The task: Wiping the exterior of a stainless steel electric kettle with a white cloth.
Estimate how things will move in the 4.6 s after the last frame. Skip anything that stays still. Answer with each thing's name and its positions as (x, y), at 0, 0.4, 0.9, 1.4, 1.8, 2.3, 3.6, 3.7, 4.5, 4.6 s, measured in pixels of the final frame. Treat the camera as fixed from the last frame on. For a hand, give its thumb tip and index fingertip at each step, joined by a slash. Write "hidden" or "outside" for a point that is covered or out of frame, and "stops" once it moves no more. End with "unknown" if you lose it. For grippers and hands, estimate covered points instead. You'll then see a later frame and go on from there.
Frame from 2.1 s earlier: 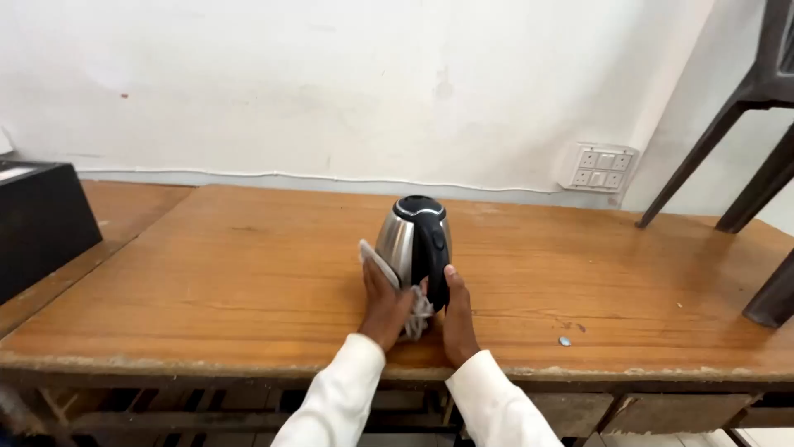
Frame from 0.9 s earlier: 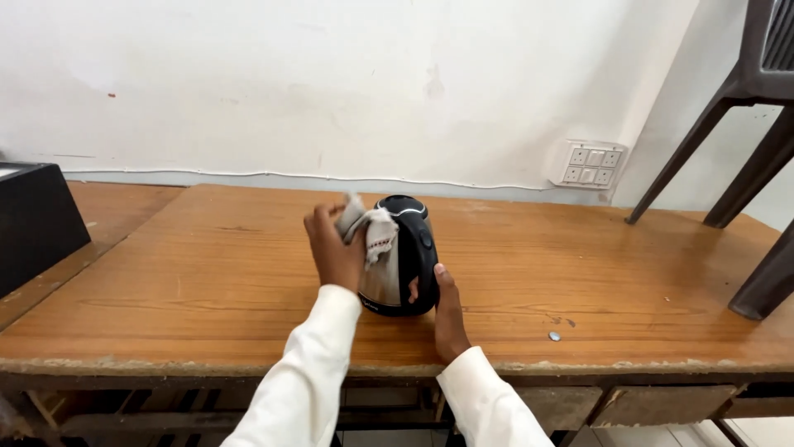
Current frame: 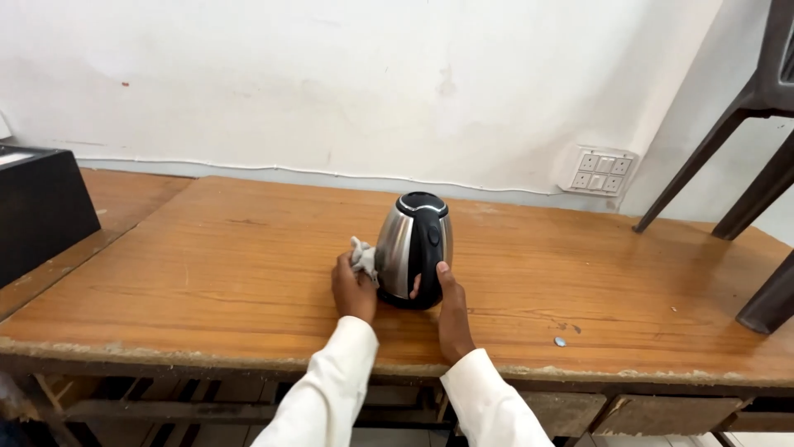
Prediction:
white cloth: (363, 258) (369, 245) (384, 233) (395, 211) (372, 251) (365, 260) (372, 224) (373, 230) (354, 271) (357, 258)
left hand: (362, 267)/(354, 250) (363, 255)/(364, 252) (371, 240)/(371, 215) (395, 206)/(384, 195) (372, 252)/(367, 236) (372, 265)/(371, 250) (383, 229)/(372, 223) (383, 237)/(371, 230) (370, 275)/(358, 267) (371, 261)/(361, 254)
right hand: (446, 262)/(418, 284) (448, 263)/(419, 286) (449, 263)/(420, 284) (448, 262)/(419, 286) (447, 260)/(420, 286) (436, 266)/(422, 288) (439, 271)/(451, 257) stops

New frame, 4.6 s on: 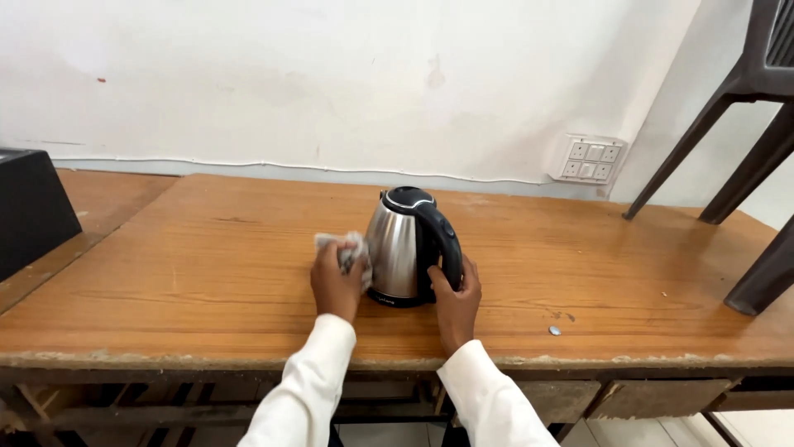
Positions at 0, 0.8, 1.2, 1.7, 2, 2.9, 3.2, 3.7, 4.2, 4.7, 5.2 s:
white cloth: (349, 253) (347, 241) (358, 231) (351, 236) (344, 239) (348, 255) (352, 258) (348, 255) (348, 247) (343, 252) (344, 252)
left hand: (363, 256)/(353, 248) (360, 249)/(354, 240) (369, 235)/(361, 227) (360, 251)/(356, 241) (356, 252)/(354, 244) (348, 238)/(345, 240) (345, 240)/(351, 246) (341, 245)/(339, 243) (346, 243)/(338, 227) (338, 249)/(344, 242) (333, 255)/(338, 246)
right hand: (432, 266)/(443, 252) (435, 271)/(445, 254) (436, 272)/(446, 253) (445, 276)/(445, 251) stops

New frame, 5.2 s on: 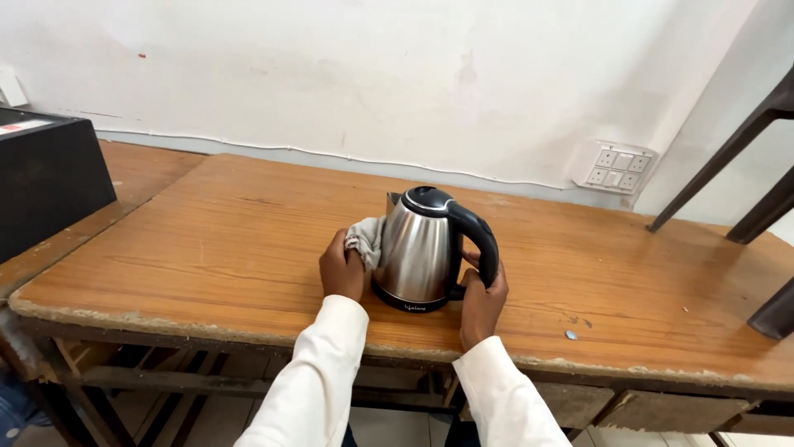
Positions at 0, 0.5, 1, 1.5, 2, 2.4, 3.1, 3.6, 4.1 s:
white cloth: (366, 240) (386, 236) (395, 238) (388, 226) (379, 241) (375, 237) (372, 252) stops
left hand: (355, 241)/(360, 233) (386, 256)/(369, 209) (396, 247)/(372, 205) (388, 239)/(385, 217) (374, 247)/(374, 229) (377, 241)/(374, 224) (371, 256)/(369, 245) stops
right hand: (468, 273)/(468, 253) (470, 271)/(469, 253) (470, 272)/(468, 256) (467, 271)/(468, 258) (470, 268)/(471, 257) (479, 257)/(478, 257) (456, 255)/(476, 237) (466, 247)/(475, 231) (474, 242)/(472, 227)

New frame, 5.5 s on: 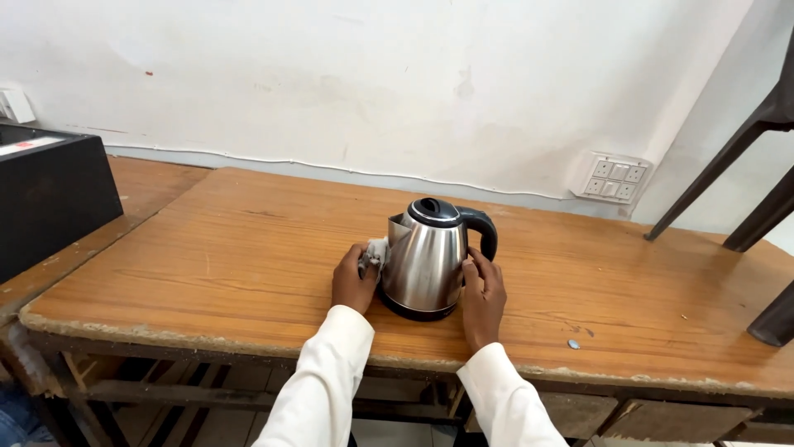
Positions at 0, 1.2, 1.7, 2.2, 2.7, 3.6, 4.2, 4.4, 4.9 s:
white cloth: (375, 255) (385, 267) (385, 264) (383, 260) (391, 256) (383, 271) (392, 258) (391, 248) (384, 259)
left hand: (373, 262)/(370, 247) (387, 275)/(381, 259) (386, 272)/(381, 255) (382, 264)/(377, 251) (390, 260)/(385, 248) (381, 269)/(377, 262) (387, 264)/(384, 249) (380, 270)/(383, 249) (386, 267)/(380, 268)
right hand: (470, 261)/(469, 251) (472, 256)/(476, 243) (484, 261)/(476, 258) (453, 262)/(478, 248) (447, 272)/(477, 247) stops

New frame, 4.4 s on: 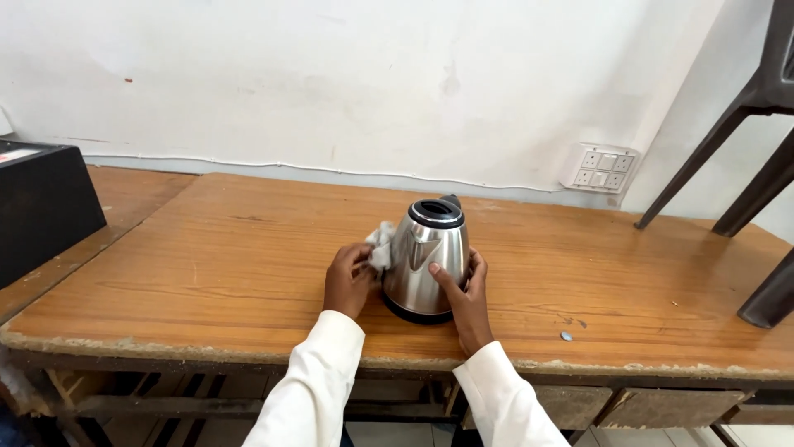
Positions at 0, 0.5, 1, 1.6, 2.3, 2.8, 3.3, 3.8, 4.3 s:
white cloth: (381, 246) (375, 258) (378, 253) (382, 236) (379, 247) (384, 232) (375, 261) (378, 239) (386, 225)
left hand: (371, 268)/(373, 247) (377, 265)/(371, 267) (378, 267)/(373, 261) (381, 257)/(375, 253) (380, 263)/(372, 249) (379, 253)/(377, 235) (370, 272)/(369, 254) (380, 253)/(380, 242) (378, 254)/(376, 247)

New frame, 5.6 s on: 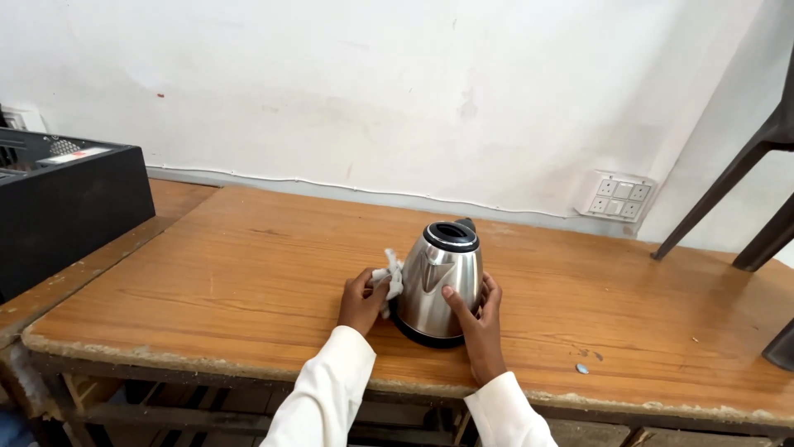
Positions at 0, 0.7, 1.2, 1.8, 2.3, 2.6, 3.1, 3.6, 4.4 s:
left hand: (389, 282)/(390, 277) (376, 284)/(385, 281) (378, 280)/(373, 269) (386, 279)/(385, 263) (385, 283)/(372, 278) (389, 279)/(383, 268) (391, 283)/(380, 281) (400, 280)/(392, 275) (383, 295)/(388, 271)

